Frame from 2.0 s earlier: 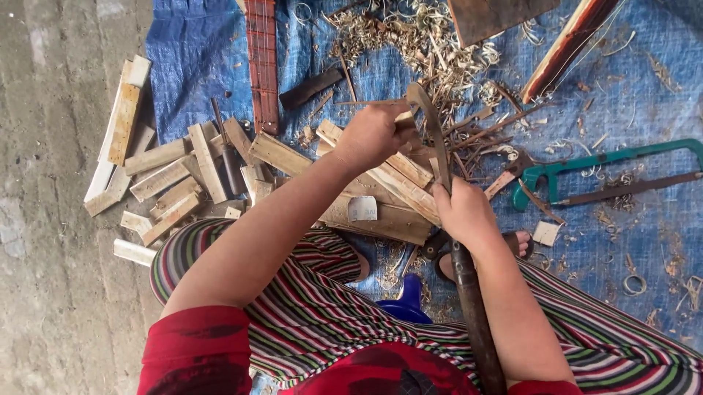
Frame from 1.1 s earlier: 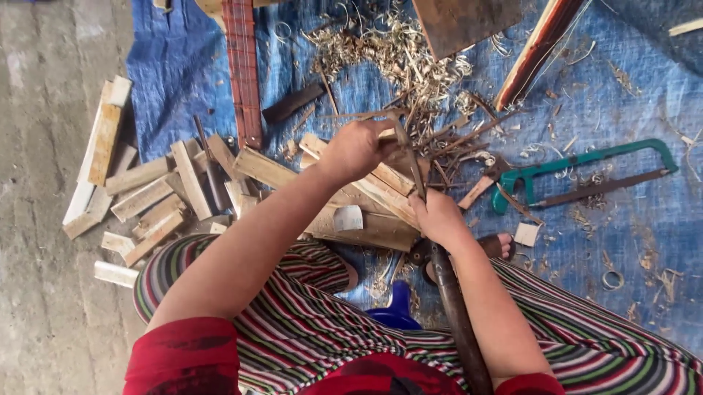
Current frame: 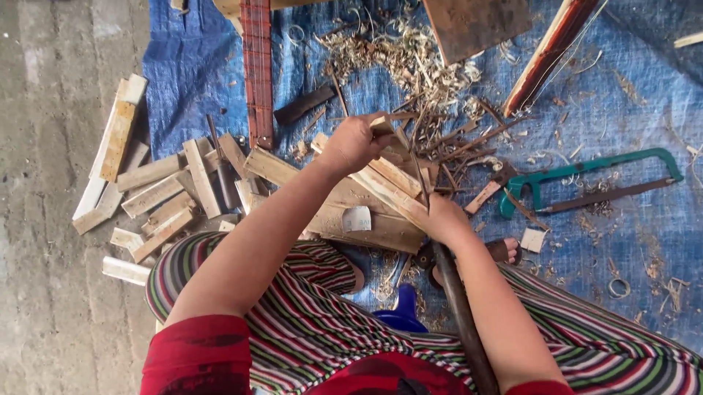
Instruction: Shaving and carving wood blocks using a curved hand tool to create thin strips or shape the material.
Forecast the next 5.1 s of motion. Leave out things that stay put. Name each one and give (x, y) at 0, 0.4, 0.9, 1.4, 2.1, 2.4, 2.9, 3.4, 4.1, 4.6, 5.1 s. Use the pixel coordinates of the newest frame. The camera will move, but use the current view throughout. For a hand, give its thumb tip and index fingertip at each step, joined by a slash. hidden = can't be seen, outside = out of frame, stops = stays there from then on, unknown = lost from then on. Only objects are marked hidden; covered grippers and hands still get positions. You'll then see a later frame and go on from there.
curved billhook knife with long handle: (440, 250) (453, 241) (448, 243) (454, 240) (457, 238) (481, 219) (459, 230) (459, 234) (461, 232) (471, 224) (474, 219)
thin pale wooden stick: (389, 134) (390, 138) (388, 138) (392, 136) (421, 139) (431, 144) (428, 149) (431, 150) (434, 155) (446, 145) (444, 153)
left hand: (393, 141)/(389, 140) (390, 139)/(387, 139) (389, 141)/(385, 142) (399, 136)/(393, 142) (418, 154)/(408, 146) (424, 153)/(412, 153) (417, 161)/(410, 159) (417, 159)/(408, 159) (429, 176)/(419, 146) (429, 162)/(425, 152) (432, 167)/(429, 152)
right hand: (413, 209)/(427, 214) (426, 203)/(424, 217) (410, 209)/(423, 217) (430, 205)/(428, 210) (436, 214)/(426, 221) (462, 237)/(448, 238) (445, 216)/(432, 224) (442, 215)/(436, 222) (447, 215)/(438, 221) (457, 207)/(447, 215) (460, 221)/(449, 224)

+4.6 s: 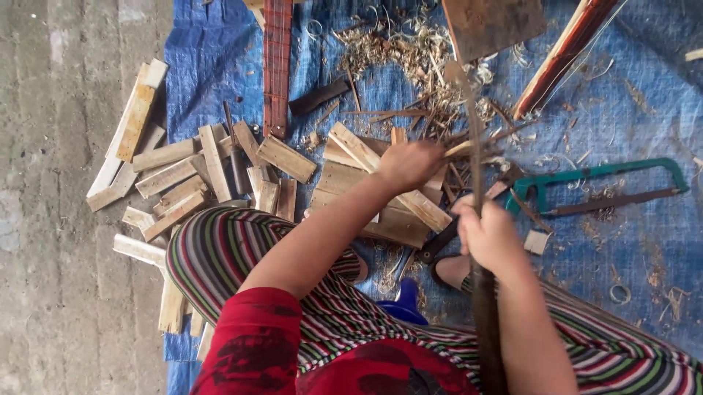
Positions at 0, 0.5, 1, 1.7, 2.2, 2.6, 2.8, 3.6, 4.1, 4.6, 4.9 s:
curved billhook knife with long handle: (479, 225) (482, 221) (508, 216) (475, 232) (521, 225) (512, 223) (528, 225) (484, 230) (476, 237) stops
thin pale wooden stick: (456, 149) (453, 157) (466, 155) (481, 155) (490, 185) (428, 109) (417, 95) (446, 172) stops
left hand: (438, 164)/(435, 154) (441, 170)/(438, 156) (434, 166)/(420, 165) (427, 172)/(418, 168) (446, 177)/(424, 168) (423, 142)/(419, 163) (404, 134)/(410, 147) (433, 185)/(433, 177) (430, 185)/(446, 165) (435, 187)/(434, 176) (438, 186)/(432, 177)
right hand: (466, 208)/(455, 215) (468, 222)/(457, 225) (493, 218)/(473, 225) (464, 220)/(453, 225) (507, 198)/(489, 217) (510, 197)/(492, 190) (513, 203)/(517, 176) (467, 221)/(466, 189) (462, 216)/(467, 178) (464, 221)/(465, 181) (459, 222)/(464, 180)

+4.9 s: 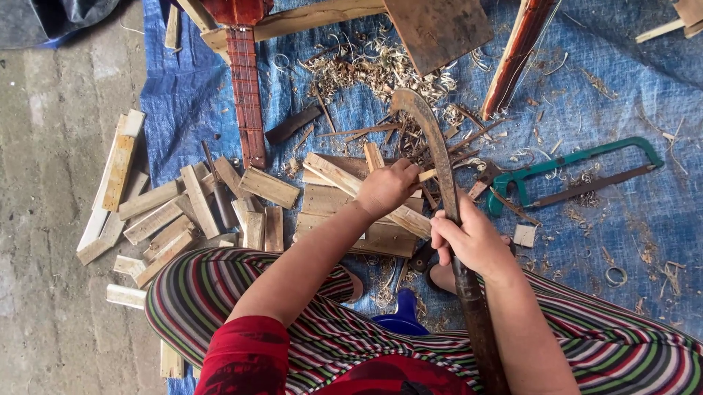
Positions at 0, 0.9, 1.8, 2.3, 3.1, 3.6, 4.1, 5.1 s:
curved billhook knife with long handle: (455, 233) (452, 228) (447, 238) (447, 244) (452, 256) (457, 239) stops
thin pale wooden stick: (426, 176) (427, 174) (424, 174) (417, 178) (410, 177) (401, 169) (428, 175) (425, 173)
left hand: (418, 186)/(411, 178) (417, 181)/(410, 172) (422, 192)/(410, 163) (442, 163)/(416, 176) (431, 158)/(409, 179) (403, 151)/(400, 145) (425, 181)/(422, 175) (421, 185)/(418, 169)
right hand: (437, 220)/(437, 178) (436, 219)/(437, 180) (429, 219)/(434, 186) (432, 209)/(437, 180) (429, 210)/(430, 171) (430, 204)/(424, 215) (438, 214)/(432, 199) (438, 214)/(428, 203)

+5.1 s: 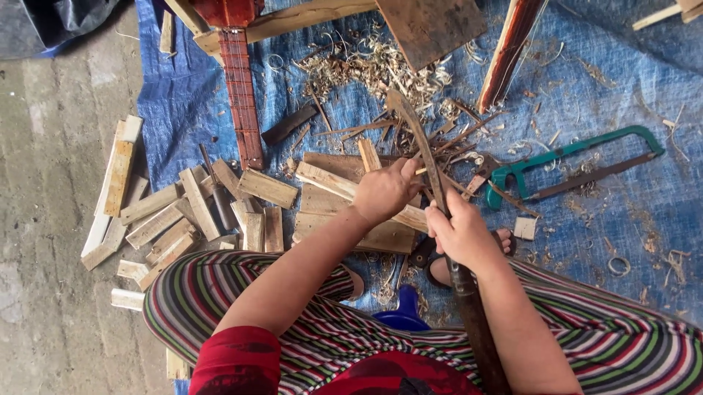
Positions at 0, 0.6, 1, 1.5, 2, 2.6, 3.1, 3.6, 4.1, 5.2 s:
curved billhook knife with long handle: (450, 236) (448, 241) (462, 240) (443, 245) (443, 244) (447, 240) (438, 253) (440, 256) (455, 244) (447, 260)
thin pale wooden stick: (421, 171) (415, 175) (423, 170) (420, 186) (394, 171) (390, 178) (394, 174) (402, 173) (427, 145) (387, 168)
left hand: (417, 183)/(413, 167) (411, 193)/(400, 168) (406, 184)/(401, 172) (443, 167)/(411, 183) (403, 146)/(387, 164) (402, 151)/(387, 174) (406, 160)/(381, 173) (415, 188)/(400, 158) (419, 144)/(399, 124) (389, 157)/(387, 151)
right hand: (434, 213)/(424, 202) (430, 213)/(426, 184) (443, 203)/(446, 164) (421, 205)/(428, 180) (422, 203)/(413, 207) (417, 205)/(421, 236) (413, 210)/(402, 204) (417, 206)/(412, 210) (431, 198)/(418, 196) (408, 206)/(420, 213)

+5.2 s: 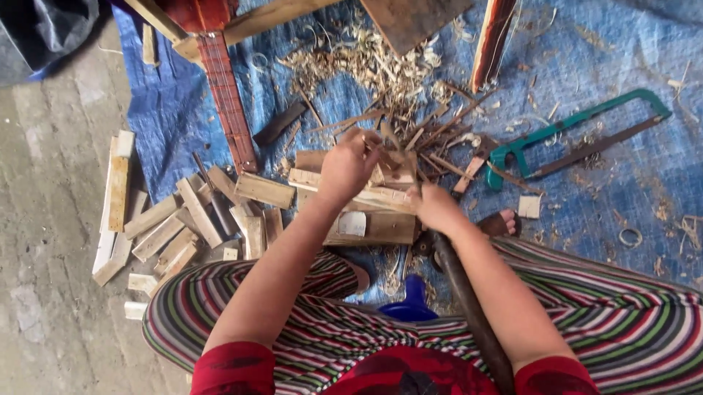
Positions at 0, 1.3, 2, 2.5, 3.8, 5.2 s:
curved billhook knife with long handle: (446, 248) (467, 217) (442, 232) (442, 229) (444, 233) (435, 223)
thin pale wooden stick: (377, 159) (415, 169) (409, 164) (411, 164) (400, 153) (407, 163)
left hand: (378, 148)/(376, 142) (410, 174)/(407, 163) (407, 170)/(409, 159) (411, 176)/(411, 157) (398, 162)/(392, 154) (405, 167)/(402, 161)
right hand: (402, 196)/(416, 202) (445, 204)/(437, 161) (415, 209)/(423, 171) (422, 195)/(426, 155) (416, 187)/(421, 163) (413, 203)/(417, 154)

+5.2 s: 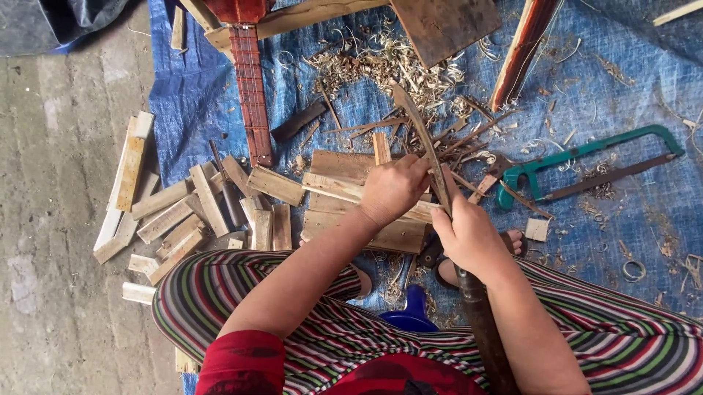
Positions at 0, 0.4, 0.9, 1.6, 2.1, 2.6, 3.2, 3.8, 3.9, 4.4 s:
curved billhook knife with long handle: (456, 233) (461, 234) (461, 231) (474, 219) (463, 239) (458, 247) (467, 236) (463, 250) (462, 248) (457, 245)
thin pale wooden stick: (429, 171) (431, 167) (436, 169) (449, 164) (409, 181) (420, 166) (429, 154) (426, 169) (426, 169) (420, 172)
left hand: (427, 175)/(424, 169) (425, 174)/(422, 166) (428, 171)/(427, 165) (435, 161)/(438, 153) (420, 198)/(398, 184) (425, 162)/(413, 180) (418, 156)/(412, 175) (418, 169)/(413, 186) (416, 169)/(412, 184) (409, 175)/(404, 185)
right hand: (436, 211)/(444, 164) (445, 213)/(449, 165) (444, 218)/(455, 162) (457, 218)/(472, 167) (441, 200)/(453, 155) (436, 202)/(447, 156) (444, 198)/(447, 151) (435, 204)/(444, 158) (442, 204)/(453, 158) (437, 196)/(444, 153)

